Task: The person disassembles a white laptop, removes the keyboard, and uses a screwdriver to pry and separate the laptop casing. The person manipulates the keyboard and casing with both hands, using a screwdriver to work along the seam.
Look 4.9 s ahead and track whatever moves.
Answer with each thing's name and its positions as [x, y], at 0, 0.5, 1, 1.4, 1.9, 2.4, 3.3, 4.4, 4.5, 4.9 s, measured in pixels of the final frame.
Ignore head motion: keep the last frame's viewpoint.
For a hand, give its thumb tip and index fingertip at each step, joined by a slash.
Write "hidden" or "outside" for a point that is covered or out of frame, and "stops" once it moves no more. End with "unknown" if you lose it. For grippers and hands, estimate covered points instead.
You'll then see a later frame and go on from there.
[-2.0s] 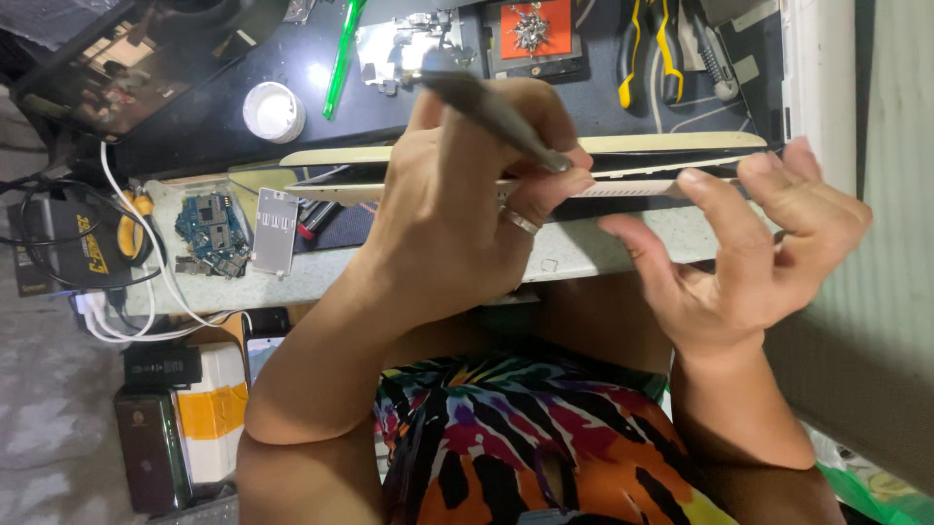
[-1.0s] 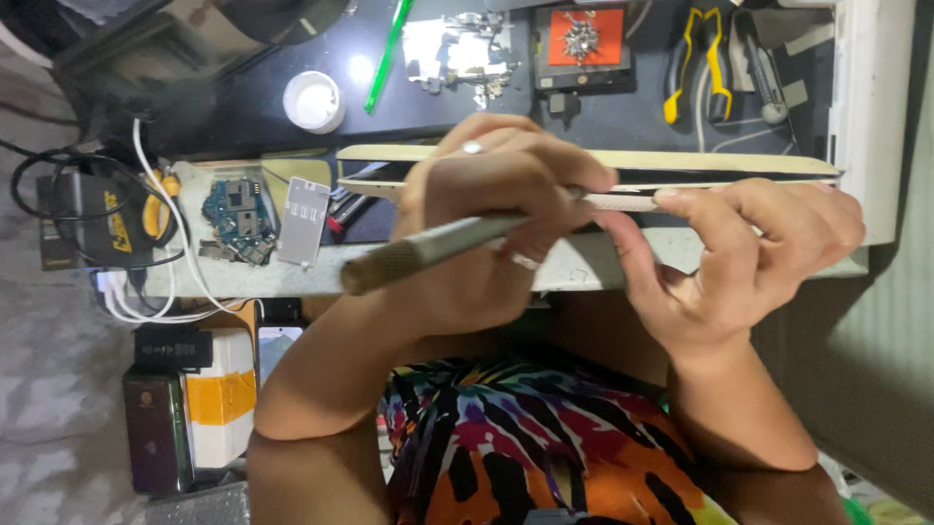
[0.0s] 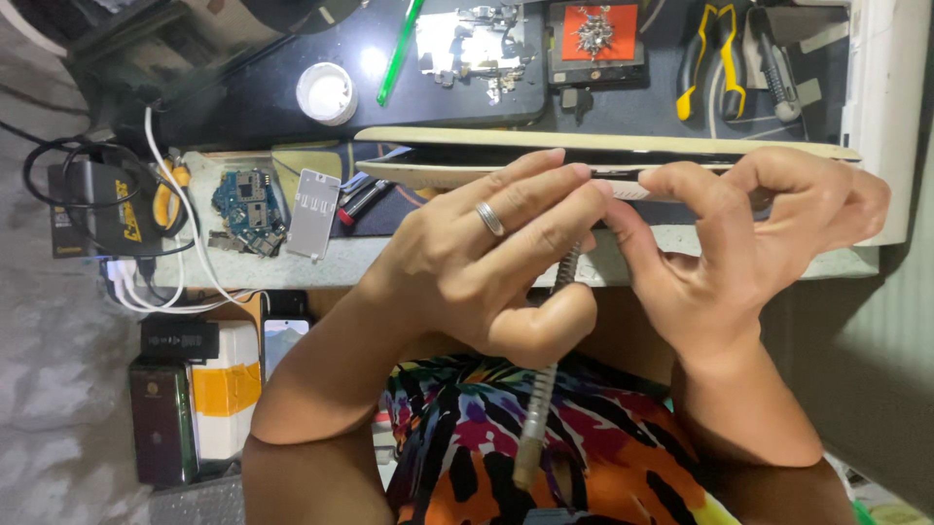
white ASUS laptop: [607, 160] [606, 173] [597, 173] [612, 167] [599, 173] [607, 171] [606, 181] [626, 198] [627, 197] [611, 190]
metal screwdriver with brass end: [546, 365] [320, 239] [383, 261] [493, 371] [315, 250] [354, 244] [218, 267] [478, 242] [482, 235] [439, 207]
left hand: [579, 252]/[546, 271] [475, 208]/[415, 187] [500, 226]/[448, 247] [509, 261]/[482, 281] [453, 219]/[398, 212] [474, 216]/[436, 216] [402, 221]/[343, 224] [462, 207]/[435, 193] [460, 199]/[436, 186] [449, 199]/[433, 176]
right hand: [606, 214]/[656, 189] [577, 220]/[634, 200] [584, 221]/[634, 198] [539, 220]/[562, 193] [529, 220]/[560, 204] [536, 222]/[567, 211] [532, 225]/[566, 209] [555, 263]/[578, 265] [559, 261]/[578, 262] [583, 245]/[577, 224]

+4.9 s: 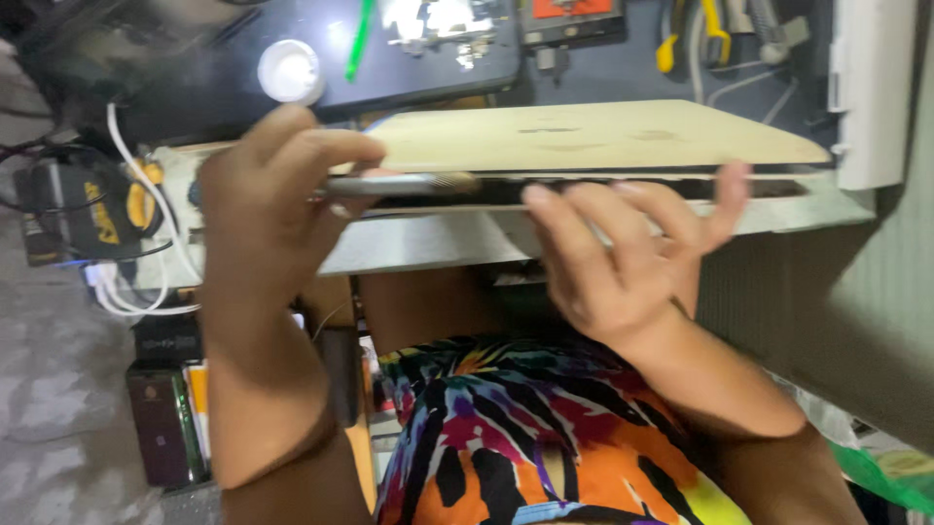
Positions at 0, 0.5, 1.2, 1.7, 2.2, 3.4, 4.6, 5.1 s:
white ASUS laptop: [569, 152] [546, 149] [537, 180] [540, 183] [698, 209] [610, 167] [666, 187] [694, 186]
metal screwdriver with brass end: [382, 185] [414, 217] [433, 277] [494, 324] [543, 388] [324, 255] hidden hidden
left hand: [393, 176]/[369, 150] [387, 175]/[393, 139] [445, 265]/[427, 208] [492, 262]/[469, 217] [544, 296]/[535, 258] [333, 188]/[301, 178] unknown
right hand: [546, 214]/[536, 192] [525, 268]/[525, 269] [650, 259]/[704, 185] [651, 265]/[732, 190] unknown

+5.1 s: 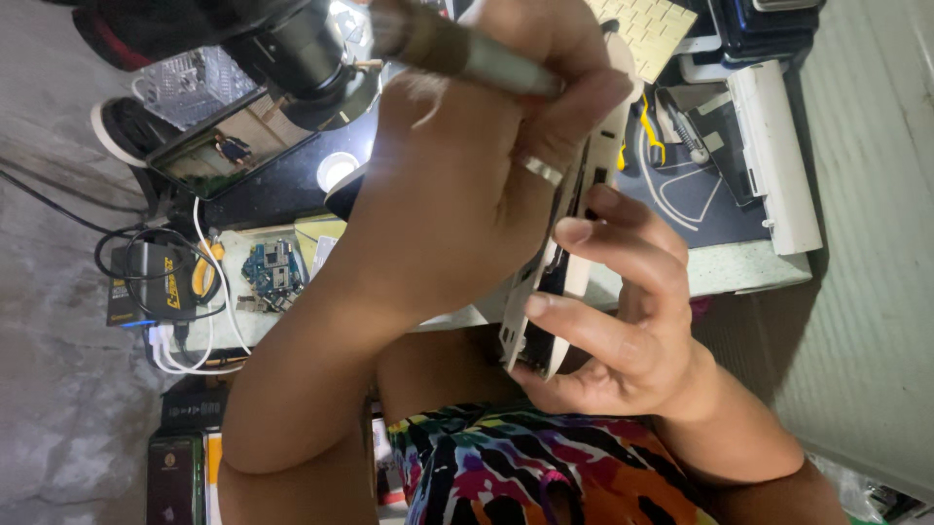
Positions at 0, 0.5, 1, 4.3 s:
white ASUS laptop: [572, 211] [574, 221] [565, 201] [594, 192]
metal screwdriver with brass end: [482, 58] [602, 40] [570, 28] hidden
left hand: [582, 104]/[577, 100] [580, 132]/[599, 60] [579, 64]/[567, 53] unknown
right hand: [507, 356]/[541, 300] [506, 353]/[535, 301] [505, 354]/[535, 302] [555, 341]/[584, 286]

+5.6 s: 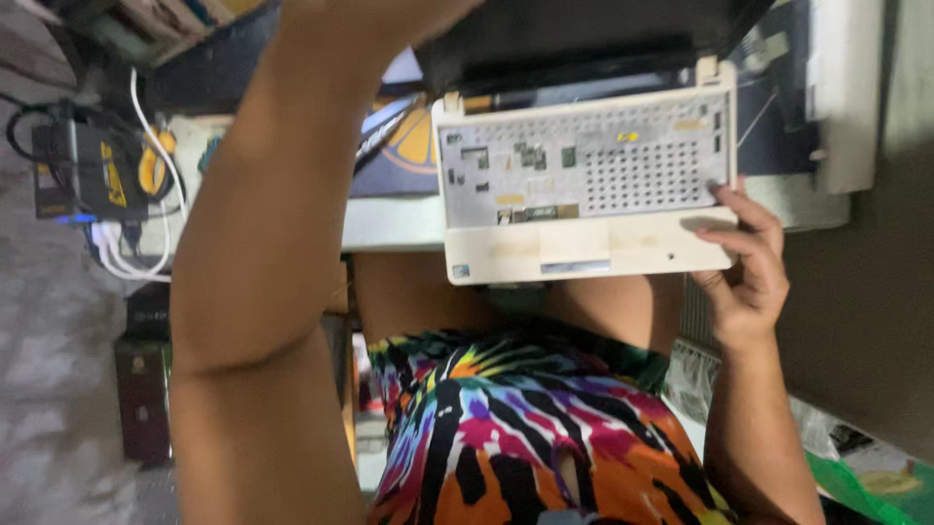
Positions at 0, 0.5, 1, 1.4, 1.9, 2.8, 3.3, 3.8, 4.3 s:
white ASUS laptop: [584, 139] [560, 165] [550, 166] [551, 177] [563, 179] [557, 187] [557, 182] [569, 184] [564, 190]
metal screwdriver with brass end: hidden hidden hidden [445, 283] [436, 266] [426, 230] [403, 223] [394, 214] [400, 216]
right hand: [684, 259]/[702, 236] [657, 300]/[666, 286] [659, 293]/[662, 275] [677, 290]/[691, 263] [690, 305]/[700, 258] [727, 258]/[738, 218] [637, 350]/[689, 247] [626, 336]/[651, 271] [550, 333]/[554, 271]

